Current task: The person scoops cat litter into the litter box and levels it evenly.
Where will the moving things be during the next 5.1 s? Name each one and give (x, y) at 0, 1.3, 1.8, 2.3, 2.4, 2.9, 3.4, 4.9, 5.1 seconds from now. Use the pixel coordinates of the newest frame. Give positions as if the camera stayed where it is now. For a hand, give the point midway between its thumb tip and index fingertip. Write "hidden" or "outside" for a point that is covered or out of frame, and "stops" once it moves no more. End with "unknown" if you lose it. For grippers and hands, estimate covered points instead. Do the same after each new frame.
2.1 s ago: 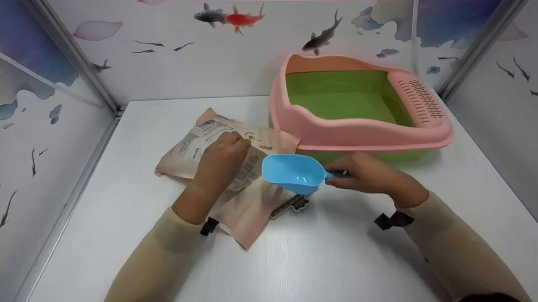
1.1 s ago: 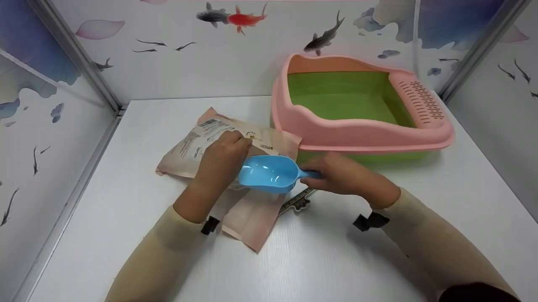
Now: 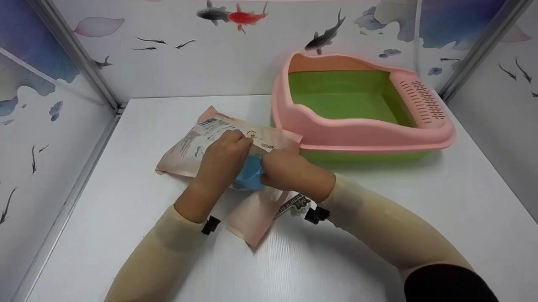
blue plastic scoop: (250, 174) (240, 180) hidden hidden hidden (240, 172) (243, 168) (266, 166) (274, 163)
right hand: (273, 176) (246, 161) unknown

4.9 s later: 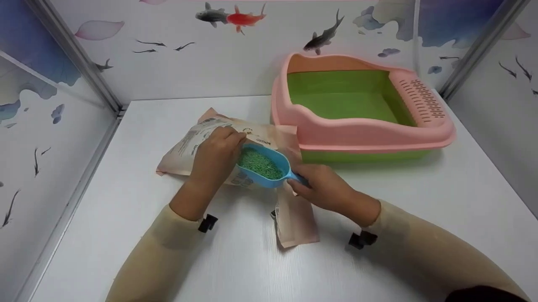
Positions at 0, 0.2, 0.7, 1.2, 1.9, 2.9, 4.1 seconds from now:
blue plastic scoop: (265, 166) (273, 164) (308, 150) (340, 121) (362, 87) (365, 87) (353, 103)
right hand: (292, 184) (302, 183) (337, 171) (363, 141) (383, 109) (388, 95) (376, 104)

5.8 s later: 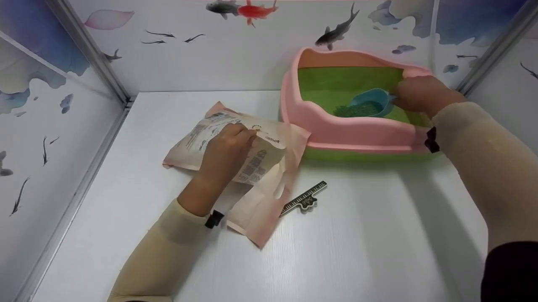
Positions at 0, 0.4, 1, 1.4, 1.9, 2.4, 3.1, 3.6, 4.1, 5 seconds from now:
blue plastic scoop: hidden (383, 95) (383, 92) (381, 88) (378, 86) (372, 84) (357, 97) (332, 125) (305, 155) (279, 162)

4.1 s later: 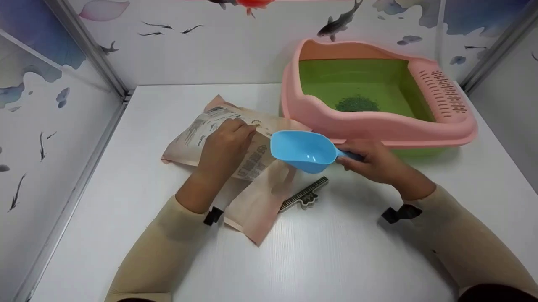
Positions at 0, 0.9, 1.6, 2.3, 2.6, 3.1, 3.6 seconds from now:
blue plastic scoop: (306, 151) (278, 158) (269, 155) (263, 156) (263, 156) (259, 155) (255, 155)
right hand: (338, 159) (314, 170) (296, 167) (289, 160) (287, 159) (283, 156) (278, 154)

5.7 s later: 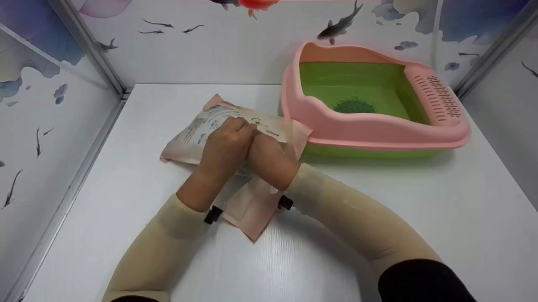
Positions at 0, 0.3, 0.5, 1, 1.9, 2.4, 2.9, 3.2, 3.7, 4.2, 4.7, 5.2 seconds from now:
blue plastic scoop: hidden hidden hidden hidden (254, 152) (258, 150) (262, 148) (263, 150) (267, 150) (272, 151) (281, 152) (309, 136)

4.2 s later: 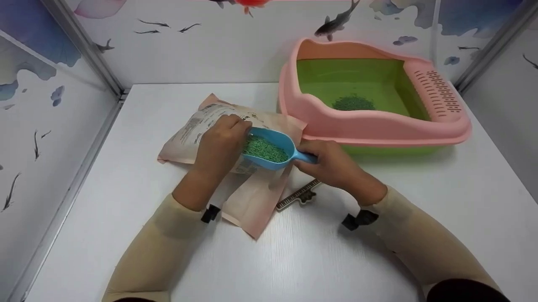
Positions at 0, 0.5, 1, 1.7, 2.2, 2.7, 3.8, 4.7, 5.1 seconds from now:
blue plastic scoop: (270, 149) (278, 151) (307, 134) (356, 88) (369, 77) (374, 76) (372, 88) (368, 95) (367, 95)
right hand: (298, 164) (310, 167) (336, 152) (379, 110) (390, 100) (393, 96) (393, 99) (388, 103) (386, 103)

